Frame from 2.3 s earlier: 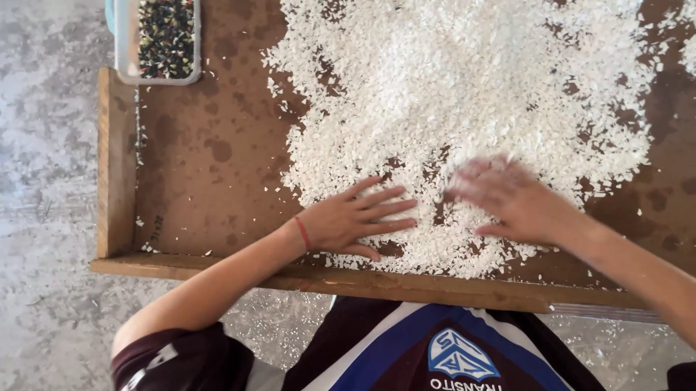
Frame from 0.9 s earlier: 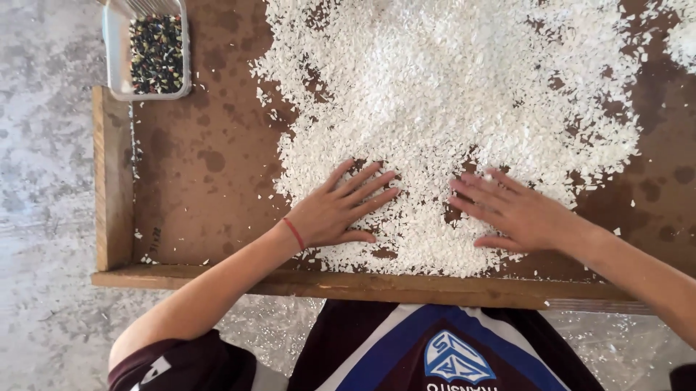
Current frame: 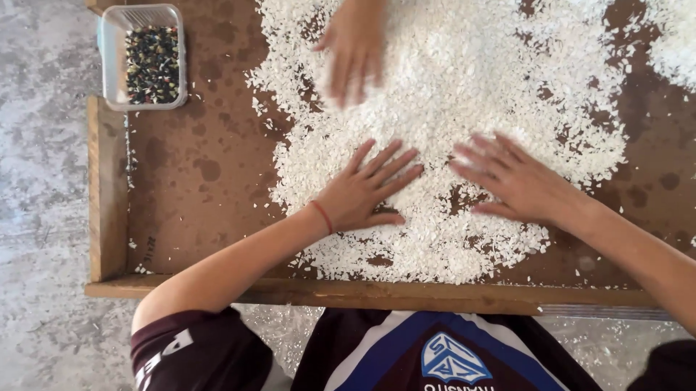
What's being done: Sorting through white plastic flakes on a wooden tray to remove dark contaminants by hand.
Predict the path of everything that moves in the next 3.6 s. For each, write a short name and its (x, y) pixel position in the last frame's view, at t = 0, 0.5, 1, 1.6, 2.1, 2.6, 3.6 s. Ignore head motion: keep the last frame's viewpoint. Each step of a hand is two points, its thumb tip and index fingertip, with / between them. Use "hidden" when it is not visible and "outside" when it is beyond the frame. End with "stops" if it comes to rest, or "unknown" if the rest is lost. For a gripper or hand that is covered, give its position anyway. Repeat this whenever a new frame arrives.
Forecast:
pile of white plastic flakes: (430, 119) (431, 124) (423, 122) (413, 116) (415, 115) (408, 103) (415, 99)
left hand: (409, 226)/(424, 168) (392, 233)/(401, 169) (400, 249)/(416, 180) (400, 247)/(418, 178) (443, 205)/(467, 133) (508, 192)/(533, 128) (558, 76)/(567, 71)
right hand: (467, 213)/(447, 164) (455, 238)/(436, 194) (466, 276)/(435, 232) (470, 220)/(450, 186) (490, 133)/(484, 99) (575, 115)/(563, 85) (574, 123)/(577, 100)

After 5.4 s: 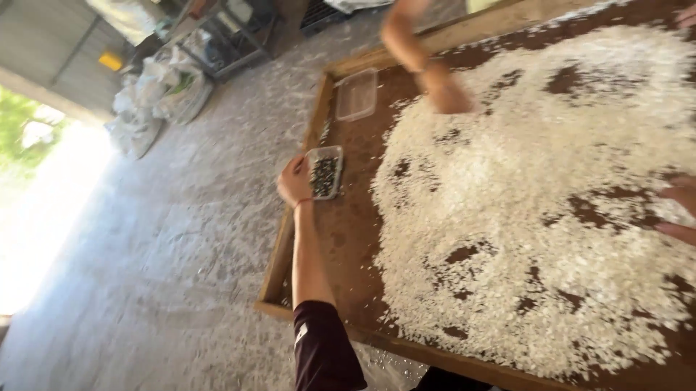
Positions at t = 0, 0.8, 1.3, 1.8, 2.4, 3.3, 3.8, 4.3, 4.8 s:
left hand: (306, 159)/(306, 158) (417, 248)/(417, 203) (407, 241)/(411, 202) (411, 236)/(416, 206) (397, 223)/(392, 190) (396, 224)/(392, 196) (396, 226)/(396, 197) (400, 229)/(396, 192) (393, 218)/(382, 186)
right hand: (660, 221)/(662, 190) (555, 236)/(550, 206) (407, 296)/(400, 252) (397, 281)/(400, 242) (403, 258)/(407, 227) (400, 241)/(409, 207) (404, 256)/(404, 223) (414, 291)/(403, 258) (394, 271)/(397, 237)

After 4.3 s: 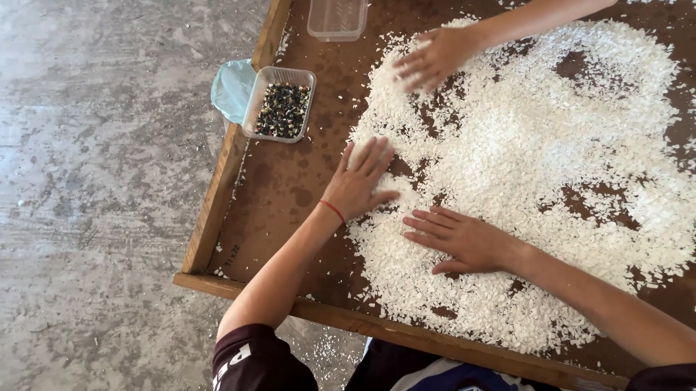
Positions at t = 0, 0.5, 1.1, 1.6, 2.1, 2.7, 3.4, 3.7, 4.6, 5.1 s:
pile of white plastic flakes: (517, 179) (511, 180) (504, 174) (502, 178) (498, 182) (504, 182) (516, 183) (514, 186) stops
left hand: (403, 198)/(395, 151) (392, 182)/(375, 140) (402, 194)/(392, 150) (435, 242)/(441, 190) (409, 283)/(423, 204) (434, 262)/(445, 207) (478, 245)/(497, 194) (436, 280)/(454, 230) (511, 214)/(528, 165) (434, 260)/(444, 210)
right hand: (423, 273)/(404, 232) (404, 249)/(401, 208) (443, 263)/(431, 225) (450, 264)/(445, 219) (449, 271)/(439, 228) (478, 276)/(473, 236) (518, 220)/(508, 185) (523, 276)/(505, 241) (529, 210)/(532, 173) (514, 292)/(496, 248)

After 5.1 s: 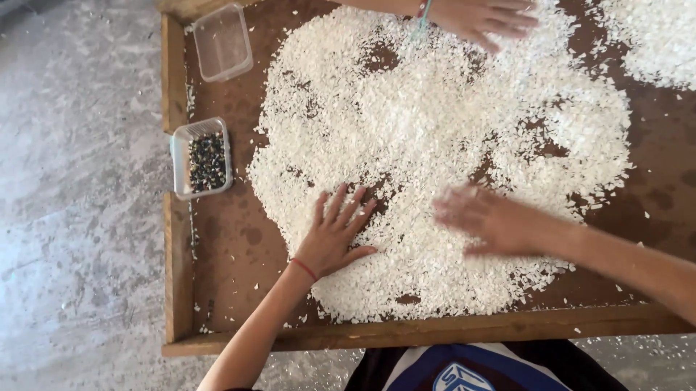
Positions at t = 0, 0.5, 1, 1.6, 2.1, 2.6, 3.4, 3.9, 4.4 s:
pile of white plastic flakes: (430, 157) (429, 154) (421, 158) (415, 162) (418, 164) (414, 162) (414, 163) (409, 159) (405, 156)
left hand: (380, 252)/(376, 201) (408, 258)/(408, 200) (346, 236)/(332, 187) (362, 253)/(359, 197) (383, 280)/(392, 218) (378, 269)/(378, 209) (407, 256)/(400, 196) (374, 221)/(379, 215) (366, 213)/(376, 204)
right hand: (456, 259)/(432, 221) (425, 268)/(406, 226) (435, 264)/(417, 220) (435, 287)/(413, 247) (462, 291)/(443, 262) (441, 256)/(431, 213) (458, 233)/(438, 212) (430, 237)/(414, 228) (415, 232)/(399, 212)

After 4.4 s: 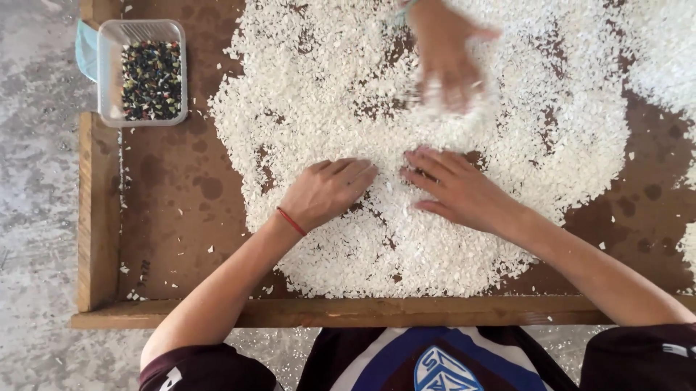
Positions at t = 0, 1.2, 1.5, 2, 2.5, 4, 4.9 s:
pile of white plastic flakes: (419, 125) (417, 125) (421, 127) (405, 122) (400, 124) (391, 130) (388, 139)
left hand: (362, 182)/(375, 174) (388, 230)/(404, 174) (352, 169)/(341, 112) (314, 142)/(302, 93) (334, 164)/(328, 111) (374, 215)/(379, 211) (351, 173)/(361, 145)
right hand: (413, 211)/(399, 186) (429, 193)/(423, 167) (366, 200)/(366, 151) (341, 200)/(327, 163) (371, 224)/(361, 180) (404, 241)/(400, 230) (408, 252)/(390, 228)

